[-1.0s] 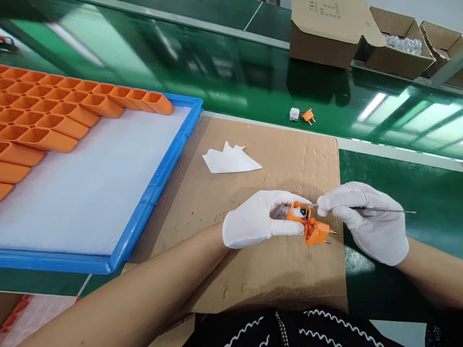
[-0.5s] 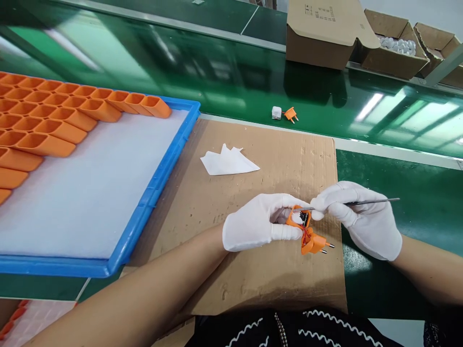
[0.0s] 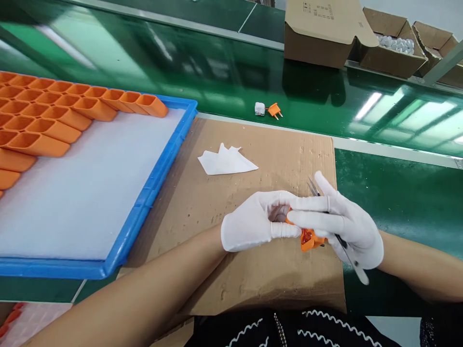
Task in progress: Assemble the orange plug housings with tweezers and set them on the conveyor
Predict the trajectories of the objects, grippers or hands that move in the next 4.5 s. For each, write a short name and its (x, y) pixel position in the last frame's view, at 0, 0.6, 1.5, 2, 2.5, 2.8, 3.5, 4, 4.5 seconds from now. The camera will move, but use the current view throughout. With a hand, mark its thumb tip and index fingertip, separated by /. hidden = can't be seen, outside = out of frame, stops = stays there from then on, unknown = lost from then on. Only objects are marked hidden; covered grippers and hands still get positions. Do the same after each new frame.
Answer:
metal tweezers: (339, 237) (354, 205) (320, 208) (331, 178) (307, 189) (309, 186) (301, 181) (301, 181) (307, 180)
orange plug housing with wired pin cap: (305, 229) (299, 215) (301, 221) (286, 184) (253, 176) (248, 171) (264, 54) (193, 52) (193, 52)
left hand: (305, 235)/(302, 219) (301, 226)/(303, 198) (303, 233)/(304, 210) (289, 185)/(293, 183) (262, 160)/(274, 173) (275, 169)/(277, 167) (283, 81)/(278, 80) unknown
right hand: (314, 218)/(289, 215) (332, 194)/(312, 185) (337, 205)/(330, 218) (334, 178)/(320, 171) (325, 189)/(301, 185) (322, 186)/(304, 183) (316, 182)/(301, 180) (319, 185)/(303, 181) (318, 182)/(307, 179)

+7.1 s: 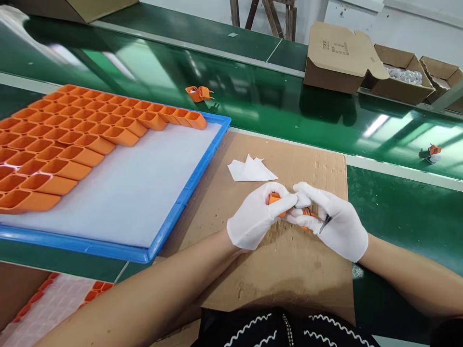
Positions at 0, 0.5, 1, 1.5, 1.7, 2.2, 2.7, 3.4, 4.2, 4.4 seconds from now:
metal tweezers: (325, 223) (321, 222) (332, 213) (344, 205) (345, 201) (341, 236) (329, 243) (325, 246) (343, 205) (338, 204)
white-wrapped circuit board with orange pin cap: (304, 204) (302, 198) (306, 208) (317, 205) (316, 202) (312, 217) (306, 221) (300, 226) (301, 215) (300, 222)
orange plug housing: (276, 203) (276, 200) (277, 202) (282, 201) (285, 204) (286, 208) (288, 216) (290, 214) (292, 211) (294, 218)
left hand: (303, 199)/(284, 205) (304, 196)/(287, 196) (301, 211)/(292, 196) (291, 212)/(291, 180) (297, 219)/(290, 190) (296, 216)/(297, 200) (299, 222)/(304, 207) unknown
right hand: (297, 211)/(288, 198) (303, 209)/(296, 190) (306, 215)/(302, 204) (310, 210)/(314, 196) (310, 207)/(311, 189) (316, 213)/(306, 204) (308, 215)/(315, 221) (320, 221)/(320, 232) (306, 214)/(297, 205) (301, 237)/(292, 217)

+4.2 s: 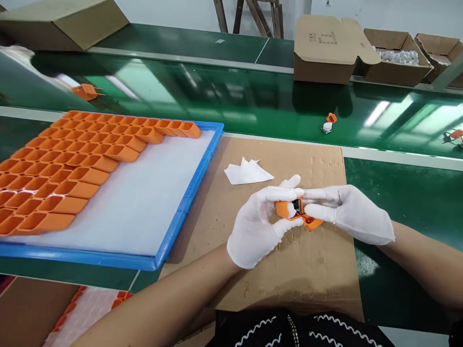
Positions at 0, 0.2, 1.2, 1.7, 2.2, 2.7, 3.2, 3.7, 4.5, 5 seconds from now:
metal tweezers: (339, 198) (331, 198) (322, 198) (374, 197) (332, 207) (332, 206) (334, 209) (336, 210) (336, 211) (331, 211)
white-wrapped circuit board with orange pin cap: (302, 212) (303, 217) (292, 240) (294, 210) stops
orange plug housing: (287, 208) (290, 214) (288, 223) (288, 202) stops
left hand: (303, 222)/(295, 202) (305, 228)/(301, 209) (310, 225)/(315, 196) (295, 212)/(300, 190) (296, 212)/(297, 190) (296, 215)/(297, 192) (296, 214)/(296, 191) (290, 212)/(293, 190) stops
right hand: (302, 210)/(293, 203) (296, 234)/(287, 215) (295, 216)/(296, 217) (365, 194)/(329, 199) (305, 219)/(310, 211) (306, 210)/(309, 211) (309, 210)/(312, 214) (306, 217)/(311, 219) stops

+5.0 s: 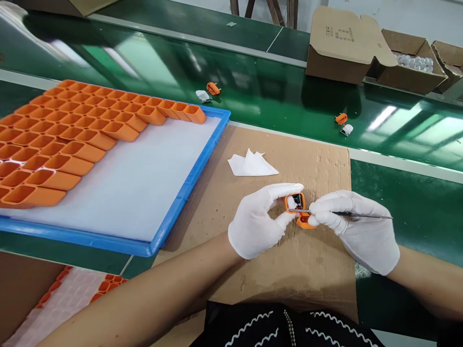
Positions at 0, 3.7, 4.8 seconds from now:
metal tweezers: (341, 213) (357, 233) (361, 211)
white-wrapped circuit board with orange pin cap: (299, 209) (185, 86) (185, 86)
orange plug housing: (294, 202) (179, 89) (179, 89)
white-wrapped circuit board with orange pin cap: (344, 124) (340, 221) (336, 204)
orange plug housing: hidden (307, 223) (300, 209)
left hand: (295, 211)/(299, 188) (336, 207)/(325, 211) (316, 213)/(311, 197)
right hand: (315, 215)/(318, 219) (333, 209)/(330, 227) (337, 207)/(329, 193)

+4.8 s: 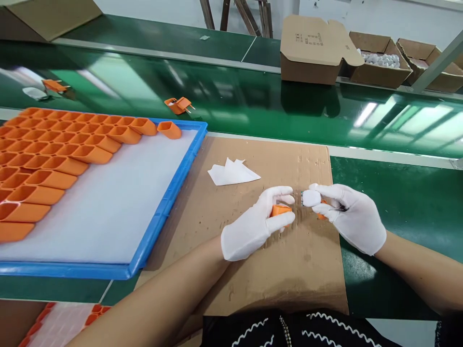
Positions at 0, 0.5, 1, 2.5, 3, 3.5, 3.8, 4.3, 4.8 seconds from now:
metal tweezers: (339, 205) (317, 206) (321, 206) (318, 239) (304, 255) (315, 236) (322, 225) (334, 204) (319, 210)
white-wrapped circuit board with orange pin cap: (314, 201) (309, 205) (311, 203) (307, 221) (307, 223) (304, 214) (308, 235) (313, 232) (318, 237)
orange plug housing: (281, 211) (280, 203) (282, 204) (290, 220) (296, 224) (290, 210) (297, 223) (296, 223) (298, 227)
left hand: (296, 213)/(293, 198) (293, 212)/(283, 193) (287, 211)/(289, 195) (291, 218)/(306, 215) (299, 225)/(308, 208) (298, 222)/(296, 203) (306, 232)/(306, 218) (306, 230)/(311, 210) (315, 234)/(316, 190)
right hand: (317, 204)/(306, 192) (313, 206)/(310, 207) (317, 203)/(306, 197) (322, 210)/(317, 218) (325, 228)/(314, 228) (310, 201)/(302, 199) (303, 234)/(292, 226) (304, 233)/(305, 233) (300, 232)/(303, 234)

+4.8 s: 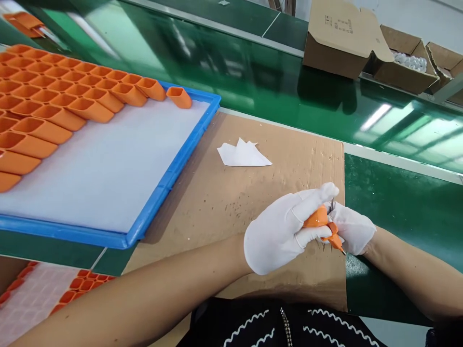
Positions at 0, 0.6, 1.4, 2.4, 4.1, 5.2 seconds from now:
metal tweezers: (331, 206) (347, 213) (350, 207) (346, 211) (335, 206) hidden
white-wrapped circuit board with orange pin cap: (332, 232) (318, 206) (308, 195) (306, 199) hidden hidden
orange plug housing: (317, 219) (302, 202) (296, 195) (296, 198) (300, 209) hidden
left hand: (330, 229)/(350, 183) (309, 208)/(314, 191) (297, 203)/(302, 187) (296, 207)/(303, 190) (317, 211)/(303, 203) unknown
right hand: (310, 225)/(309, 228) (314, 219)/(303, 203) (334, 225)/(328, 205) (320, 218)/(320, 202) (330, 198)/(336, 236) unknown

